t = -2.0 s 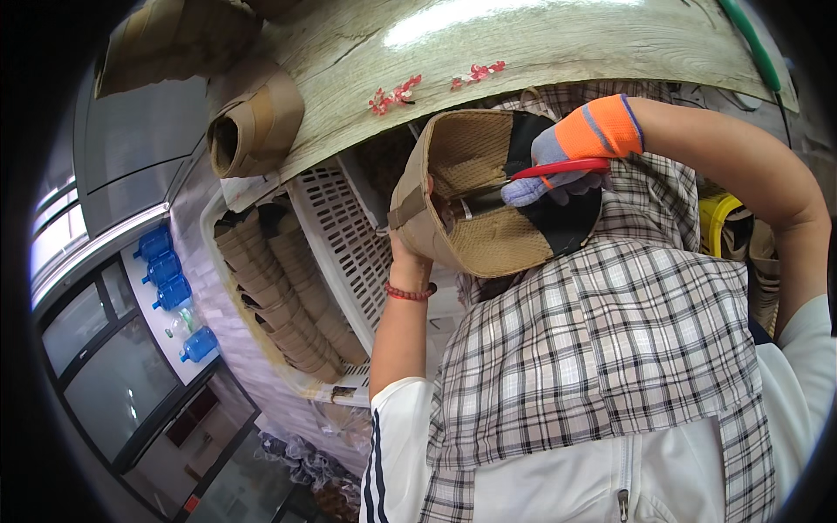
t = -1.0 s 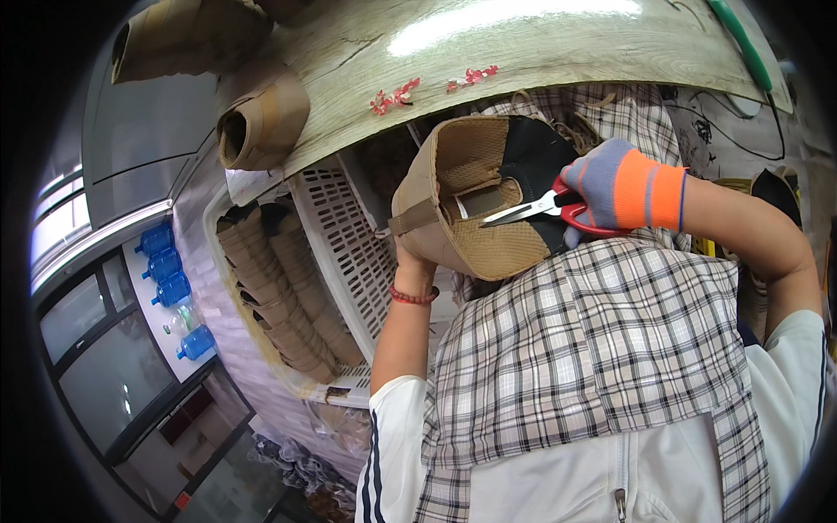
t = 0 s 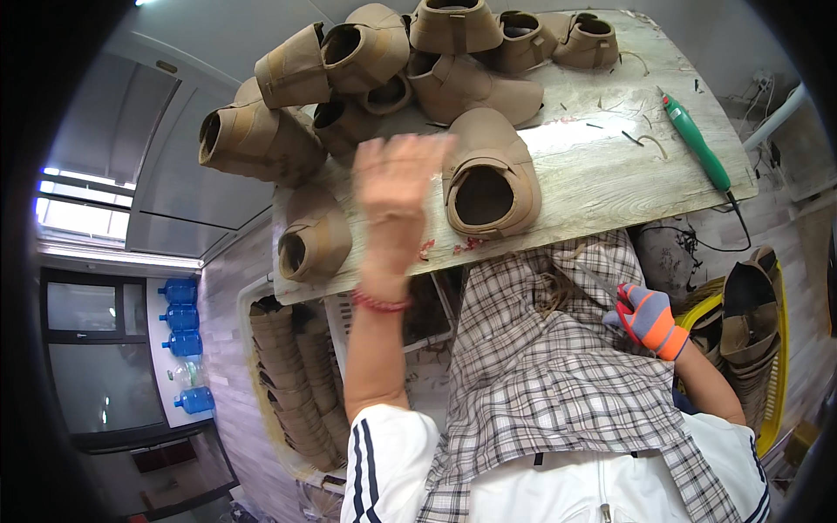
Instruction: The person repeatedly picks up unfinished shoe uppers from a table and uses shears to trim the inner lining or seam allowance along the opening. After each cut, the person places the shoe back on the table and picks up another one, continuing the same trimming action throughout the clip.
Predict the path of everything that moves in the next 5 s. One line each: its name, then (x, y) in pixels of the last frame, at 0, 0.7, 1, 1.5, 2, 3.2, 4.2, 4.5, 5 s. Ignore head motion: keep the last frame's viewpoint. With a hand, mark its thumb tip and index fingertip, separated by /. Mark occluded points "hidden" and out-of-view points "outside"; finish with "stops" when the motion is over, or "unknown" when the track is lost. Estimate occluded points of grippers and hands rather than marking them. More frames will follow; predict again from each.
red-handled shears: (615, 293) (599, 291) (566, 284) (529, 304) (555, 293) (536, 293) (502, 305) (514, 297) (532, 294)
tan shoe upper: (314, 235) (291, 259) (420, 336) (486, 330) (491, 329) (489, 328) (488, 331) (489, 332) (483, 331)
left hand: (422, 173)/(443, 146) (255, 279)/(245, 258) (362, 343)/(364, 319) (436, 327)/(440, 310) (437, 325)/(443, 308) (439, 325)/(447, 308) (440, 331)/(445, 316) (440, 330)/(445, 313) (433, 330)/(436, 313)
right hand: (604, 316)/(620, 297) (590, 322)/(606, 287) (579, 299)/(580, 273) (551, 305)/(547, 287) (576, 296)/(570, 281) (552, 296)/(549, 274) (526, 306)/(514, 287) (540, 301)/(530, 283) (548, 304)/(544, 284)

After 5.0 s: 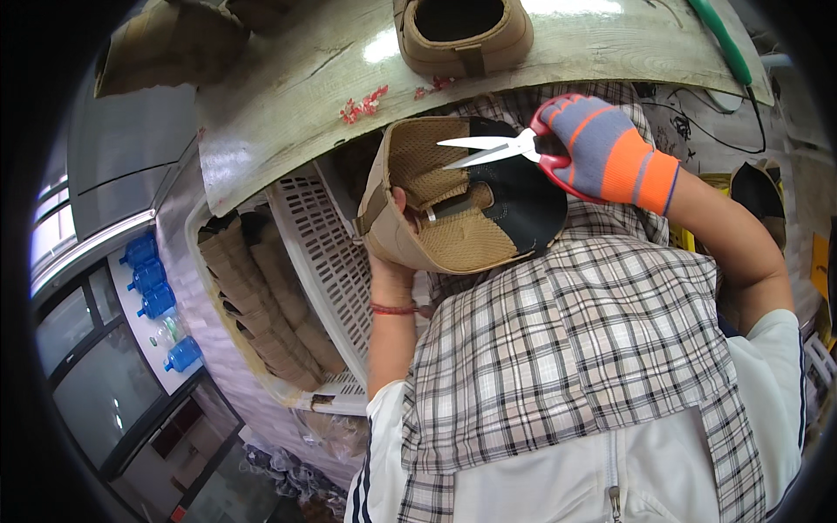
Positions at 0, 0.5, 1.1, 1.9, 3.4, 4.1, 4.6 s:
red-handled shears: (527, 144) (532, 219) (532, 209) (487, 212) (535, 203) stops
tan shoe upper: (460, 194) (466, 216) (465, 218) (466, 218) (472, 217) stops
left hand: (398, 195)/(401, 175) (425, 253)/(424, 226) (429, 259)/(428, 243) (430, 261)/(430, 243) (441, 264)/(439, 243) stops
right hand: (548, 158)/(543, 132) (557, 234)/(548, 200) (554, 213)/(548, 187) (514, 204)/(503, 190) (558, 216)/(549, 183) (553, 241)/(554, 186) (559, 229)/(568, 189)

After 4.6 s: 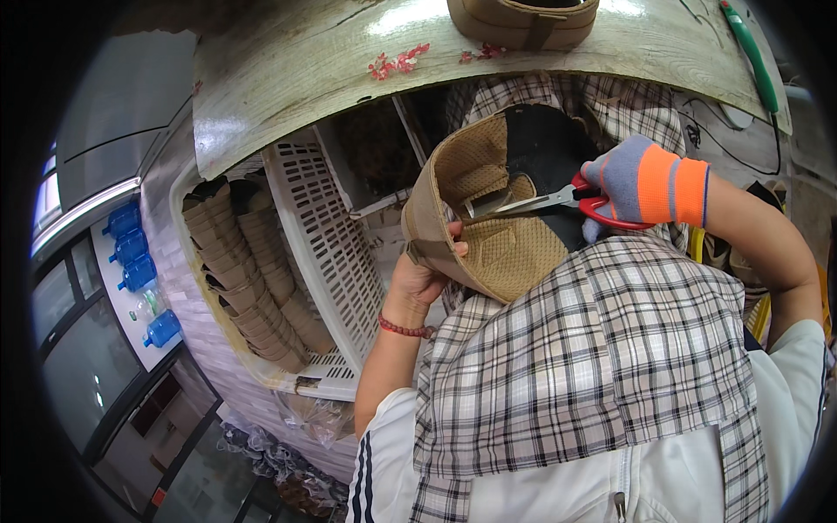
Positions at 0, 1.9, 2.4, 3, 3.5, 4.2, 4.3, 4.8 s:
red-handled shears: (568, 196) (550, 158) (542, 163) (528, 163) (517, 168) (559, 190) (577, 187) (570, 162)
tan shoe upper: (494, 201) (493, 191) (488, 196) (485, 200) (485, 202) (460, 185) (421, 207) outside
left hand: (460, 251)/(457, 224) (426, 181)/(426, 160) (435, 184)/(427, 155) (403, 180)/(407, 163) (403, 180)/(407, 160) (397, 183)/(402, 167) (366, 199)/(366, 171) outside
right hand: (589, 222)/(598, 182) (551, 155)/(592, 188) (549, 169)/(585, 194) (518, 164)/(580, 203) (513, 184)/(569, 204) (569, 229)/(593, 209) (579, 219)/(594, 207) (568, 186)/(580, 174)

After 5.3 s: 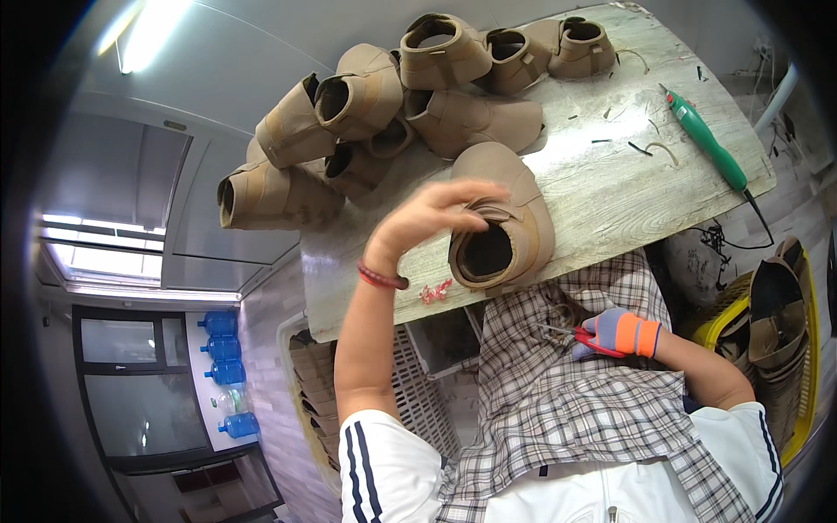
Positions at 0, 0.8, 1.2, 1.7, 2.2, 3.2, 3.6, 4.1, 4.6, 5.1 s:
red-handled shears: (577, 335) (550, 295) (552, 256) (569, 317) (561, 318) (529, 324) (522, 325) (523, 323) (565, 359) (563, 366)
tan shoe upper: (473, 123) (388, 62) (408, 352) (506, 360) (501, 364) (499, 360) (499, 362) (504, 364) (505, 367) (508, 378)
left hand: (471, 206)/(491, 175) (313, 48)/(328, 47) (359, 381)/(365, 381) (456, 375)/(463, 361) (474, 356)/(477, 342) (466, 358)/(476, 339) (468, 361)/(471, 341) (462, 357)/(471, 340) (473, 391)/(480, 372) (485, 407)/(483, 386)
right hand: (571, 357)/(591, 339) (543, 328)/(555, 297) (543, 276)/(556, 259) (580, 327)/(578, 310) (578, 319)/(568, 300) (549, 322)/(539, 304) (539, 325)/(533, 308) (543, 320)/(536, 305) (580, 365)/(576, 343) (576, 369)/(575, 351)

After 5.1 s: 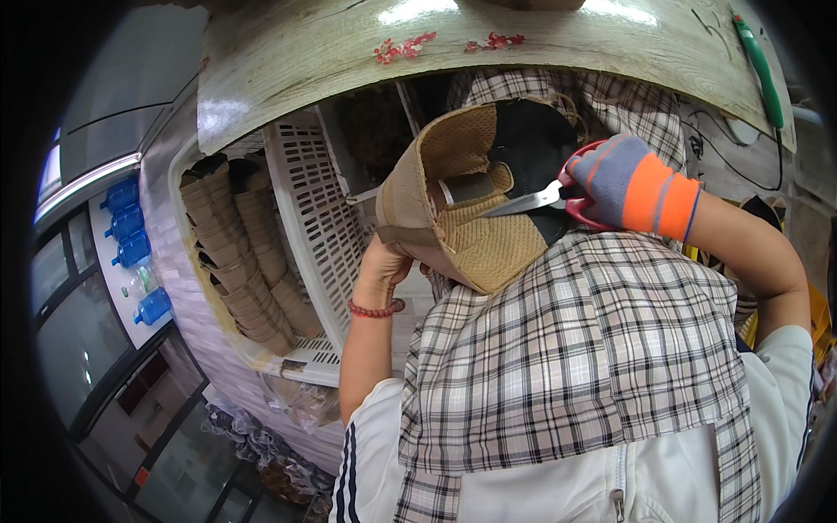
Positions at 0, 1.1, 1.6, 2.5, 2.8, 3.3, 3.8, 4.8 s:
red-handled shears: (552, 195) (557, 175) (517, 196) (514, 163) (501, 157) (504, 169) (554, 158) (608, 156)
tan shoe upper: (473, 196) (475, 197) (473, 198) (468, 189) (465, 188) (464, 189) (471, 171) (361, 205)
left hand: (430, 237)/(426, 208) (440, 238)/(439, 215) (443, 238)/(443, 211) (394, 177)/(398, 155) (398, 170)/(400, 150) (392, 167)/(401, 151) (424, 144)/(428, 122) (315, 230)/(307, 195)
right hand: (572, 202)/(571, 179) (571, 207)/(574, 156) (544, 218)/(553, 180) (526, 180)/(572, 193) (491, 173)/(560, 191) (510, 190)/(553, 196) (566, 123)/(589, 212) (625, 173)/(602, 194)

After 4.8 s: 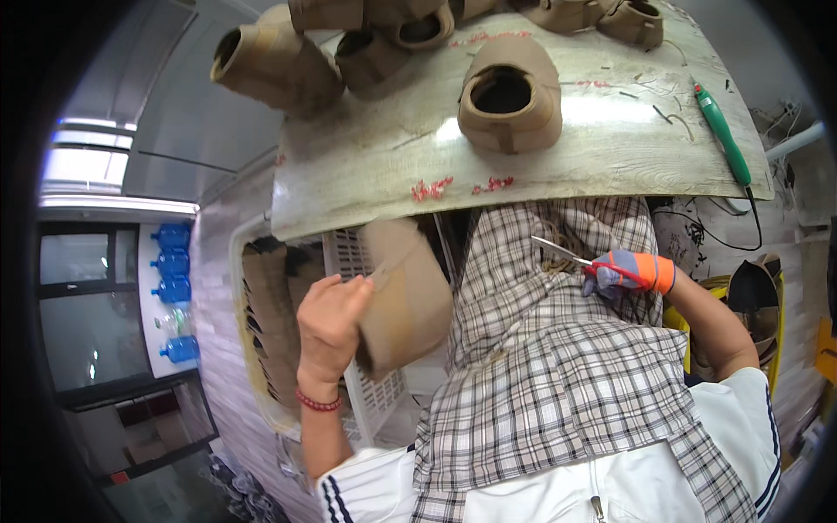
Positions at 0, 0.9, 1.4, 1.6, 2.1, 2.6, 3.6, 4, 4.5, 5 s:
red-handled shears: (588, 263) (579, 93) (565, 77) (574, 77) (604, 74) (646, 226) (614, 246) (611, 246) (635, 231) (548, 256)
tan shoe upper: (399, 298) (408, 156) (410, 156) (410, 156) (394, 152) (516, 93) (560, 93) stops
tan shoe upper: (326, 13) (326, 13) (326, 13) (326, 13) (326, 13) (326, 13) (326, 13) outside (443, 262) (492, 275)
left hand: (368, 306)/(366, 283) (404, 155)/(414, 151) (407, 154)/(414, 152) (406, 155)/(414, 152) (366, 145)/(380, 130) (526, 77)/(548, 80) (326, 22)/(272, 1) outside (318, 268)/(332, 241) (430, 297)/(442, 282)
right hand: (599, 275)/(588, 295) (570, 139)/(633, 115) (555, 115)/(620, 97) (567, 118)/(633, 99) (592, 120)/(643, 100) (634, 245)/(650, 237) (603, 267)/(625, 252) (601, 270)/(623, 253) (620, 261)/(630, 223) (564, 265)/(560, 244)

